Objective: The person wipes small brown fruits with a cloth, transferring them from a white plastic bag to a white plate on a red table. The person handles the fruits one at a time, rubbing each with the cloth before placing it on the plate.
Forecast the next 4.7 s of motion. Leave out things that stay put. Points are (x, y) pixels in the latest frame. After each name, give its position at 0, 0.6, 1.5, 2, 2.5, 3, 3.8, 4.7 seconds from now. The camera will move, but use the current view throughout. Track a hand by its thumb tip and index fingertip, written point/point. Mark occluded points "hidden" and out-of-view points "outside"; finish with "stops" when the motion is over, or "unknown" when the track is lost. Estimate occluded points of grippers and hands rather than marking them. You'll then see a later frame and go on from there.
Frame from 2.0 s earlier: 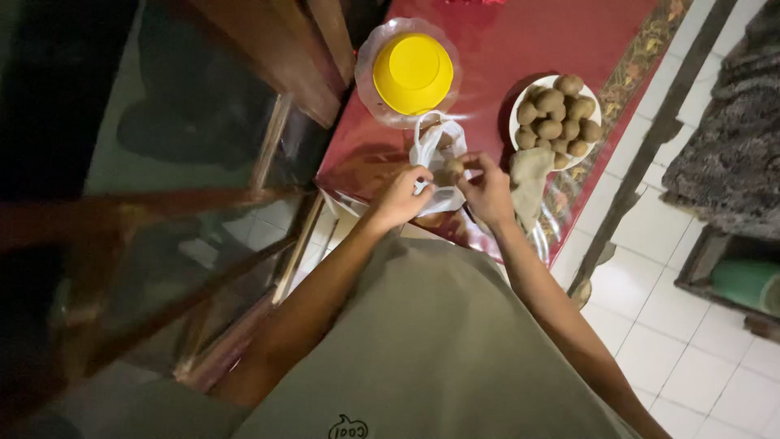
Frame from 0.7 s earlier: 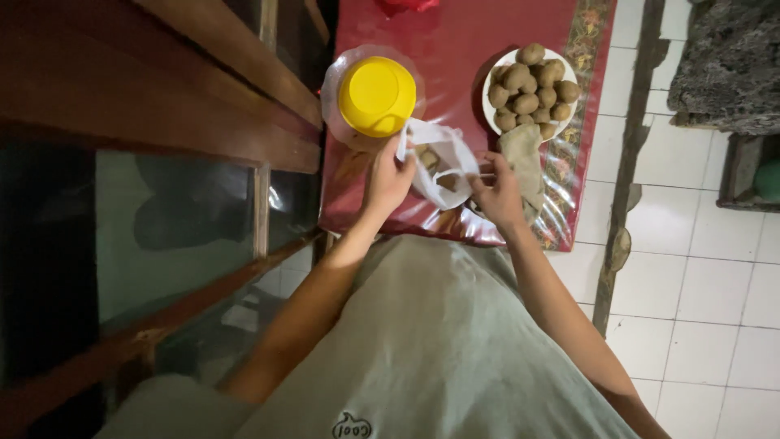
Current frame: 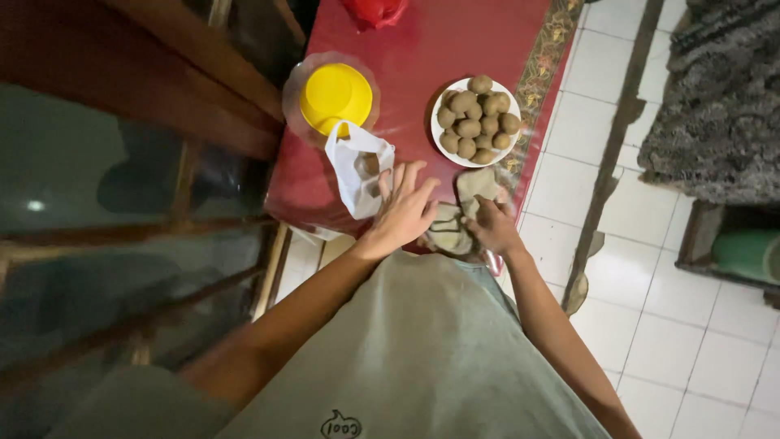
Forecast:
grey-green cloth: (468, 207) (473, 226) (446, 236) (450, 223) (461, 221) (437, 226) (424, 182) (416, 171)
small brown fruit: hidden (503, 135) (433, 201) (449, 224) (458, 244) (414, 239) (383, 181) (379, 174)
left hand: (434, 204)/(436, 182) (454, 203)/(455, 176) (436, 190)/(432, 175) (436, 210)/(423, 192) (440, 216)/(430, 200) (420, 204)/(422, 190) (426, 168)/(416, 148) (418, 184)/(411, 155)
right hand: (463, 221)/(475, 195) (471, 150)/(473, 123) (443, 220)/(450, 191) (466, 224)/(463, 201) (452, 231)/(450, 197) (437, 218)/(441, 205) (432, 180)/(433, 163) (419, 189)/(412, 164)

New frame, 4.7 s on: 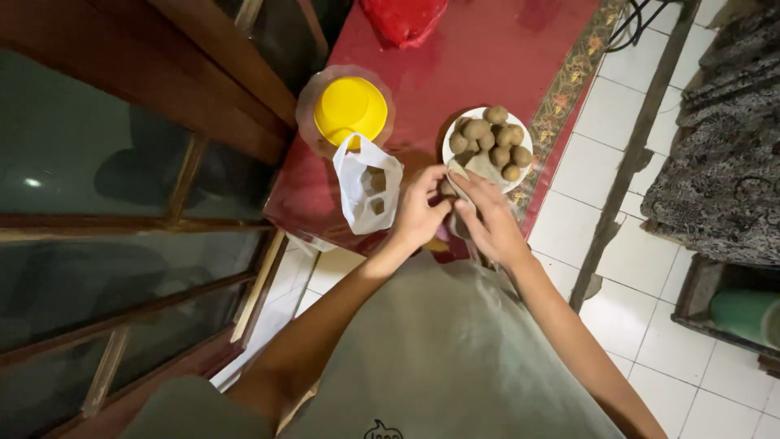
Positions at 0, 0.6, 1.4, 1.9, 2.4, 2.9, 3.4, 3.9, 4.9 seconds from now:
grey-green cloth: (475, 185) (460, 208) (472, 207) (472, 220) (483, 200) stops
white plastic bag: (367, 185) (367, 185) (367, 185) (367, 185) (367, 185) (402, 168) (384, 170) stops
small brown fruit: (446, 188) (446, 183) (454, 190) (449, 196) (442, 206) (400, 172) (380, 175) stops
left hand: (455, 197)/(450, 168) (449, 192)/(451, 166) (459, 195)/(458, 171) (451, 202)/(447, 182) (430, 208)/(430, 190) (404, 209)/(404, 198) (410, 212)/(409, 203) (449, 224)/(449, 207) (472, 211)/(471, 199)
right hand: (461, 203)/(456, 177) (462, 192)/(460, 163) (478, 189)/(479, 170) (468, 198)/(469, 184) (436, 212)/(432, 190) (407, 177)/(395, 159) (430, 182)/(425, 169) (453, 244)/(462, 206) (503, 160)/(528, 134)

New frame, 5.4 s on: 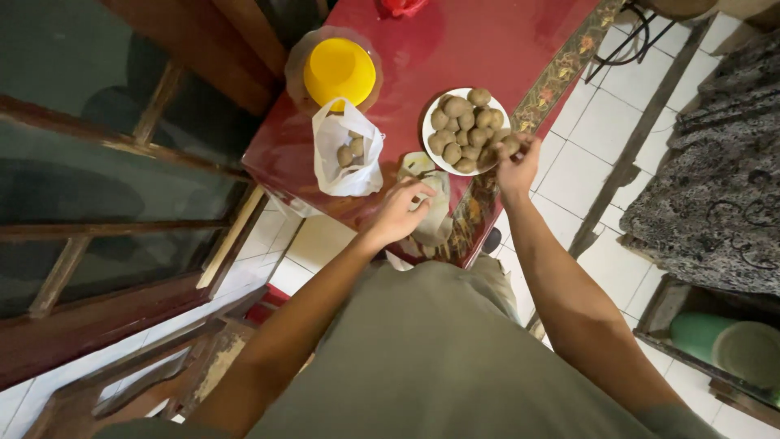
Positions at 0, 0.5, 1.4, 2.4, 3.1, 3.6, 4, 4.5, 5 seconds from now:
grey-green cloth: (429, 195) (429, 195) (374, 208) (356, 197) (389, 217) (382, 195) (407, 211) (401, 207) (398, 221)
small brown fruit: (509, 145) (407, 200) (375, 197) (379, 200) (390, 204) (383, 196) (400, 198) (398, 193) (394, 199)
left hand: (428, 203)/(431, 194) (418, 203)/(416, 185) (384, 203)/(374, 184) (391, 202)/(393, 192) (395, 201)/(395, 189) (396, 206)/(387, 180) (405, 208)/(395, 190) (400, 198)/(397, 189) (389, 203)/(393, 184)
right hand: (498, 146)/(517, 140) (410, 217)/(416, 190) (392, 220)/(402, 188) (389, 202)/(385, 181) (402, 211)/(406, 195) (399, 209)/(397, 182) (419, 199)/(415, 186) (414, 199)/(417, 188) (403, 207)/(405, 189)

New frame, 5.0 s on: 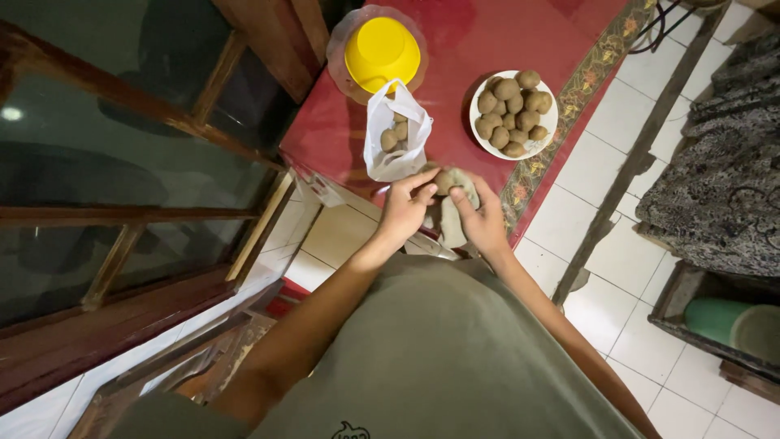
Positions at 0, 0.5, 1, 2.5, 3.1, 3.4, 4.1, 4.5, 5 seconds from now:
grey-green cloth: (455, 204) (462, 181) (460, 204) (461, 162) (454, 163) (454, 163) (454, 173) (459, 197) (443, 199)
small brown fruit: (440, 183) (426, 180) (434, 175) (429, 192) (443, 196) (439, 190) (428, 184) (420, 187) (422, 191)
left hand: (436, 186)/(439, 167) (433, 193)/(424, 168) (440, 186)/(429, 162) (425, 195)/(431, 179) (437, 195)/(440, 183) (439, 197)/(437, 180) (432, 197)/(431, 171) (425, 200)/(422, 168) (427, 205)/(421, 178)

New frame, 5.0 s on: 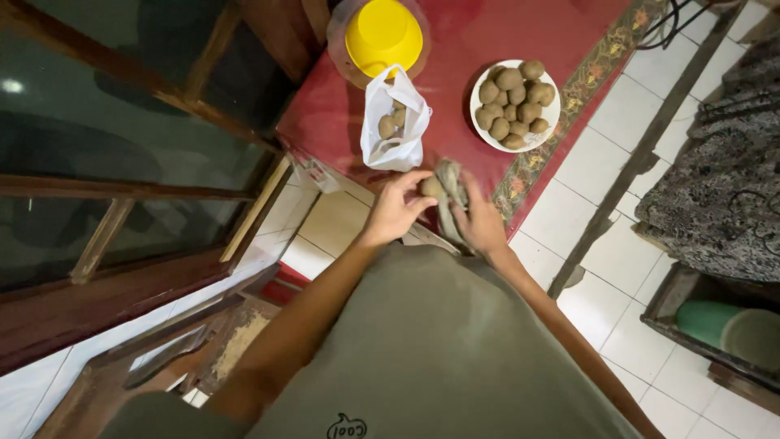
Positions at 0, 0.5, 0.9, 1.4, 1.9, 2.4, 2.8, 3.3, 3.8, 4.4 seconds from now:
grey-green cloth: (451, 198) (445, 168) (463, 186) (458, 187) (467, 169) (485, 132) stops
white plastic bag: (394, 121) (394, 121) (394, 121) (394, 121) (394, 121) (394, 121) (394, 121) (394, 121) (415, 107) (394, 119)
small brown fruit: (430, 188) (428, 183) (432, 181) (432, 176) (419, 178) (438, 178) (445, 161) (436, 150) (429, 120) hidden
left hand: (435, 202)/(430, 175) (437, 190)/(438, 174) (431, 188)/(431, 165) (432, 184)/(432, 161) (426, 187)/(421, 168) (438, 194)/(434, 165) (451, 176)/(443, 146) (440, 165)/(436, 133) (409, 154)/(413, 145) (378, 154)/(384, 153)
right hand: (452, 201)/(462, 170) (447, 203)/(442, 171) (467, 195)/(468, 173) (467, 198)/(463, 173) (458, 200)/(458, 170) (445, 180)/(445, 166) (452, 166)/(453, 152) (436, 159)/(442, 140) (422, 125)/(438, 110) (423, 134)/(431, 135)

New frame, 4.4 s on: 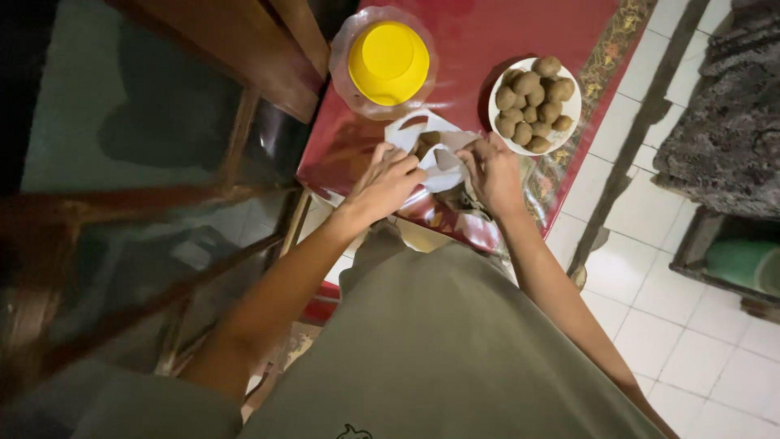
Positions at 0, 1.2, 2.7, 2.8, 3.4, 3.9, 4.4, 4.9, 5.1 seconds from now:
grey-green cloth: (466, 199) (464, 164) (494, 158) (490, 155) (490, 152) (462, 171) (443, 173) (423, 183) (416, 182)
white plastic bag: (430, 149) (358, 132) stops
small brown fruit: hidden hidden hidden hidden (516, 112) (488, 155) (409, 207) (382, 193) (382, 192)
left hand: (413, 184)/(419, 181) (433, 179)/(434, 160) (487, 166)/(480, 146) (486, 173)/(480, 153) (497, 174)/(484, 152) (491, 175)/(465, 151) (422, 202)/(406, 193) (391, 193)/(378, 180) (386, 192)/(380, 183)
right hand: (460, 158)/(467, 158) (456, 190)/(462, 160) (495, 115)/(499, 94) (494, 117)/(499, 93) (503, 132)/(496, 92) (490, 114)/(475, 142) (420, 189)/(402, 190) (428, 223)/(413, 184) (427, 205)/(420, 174)

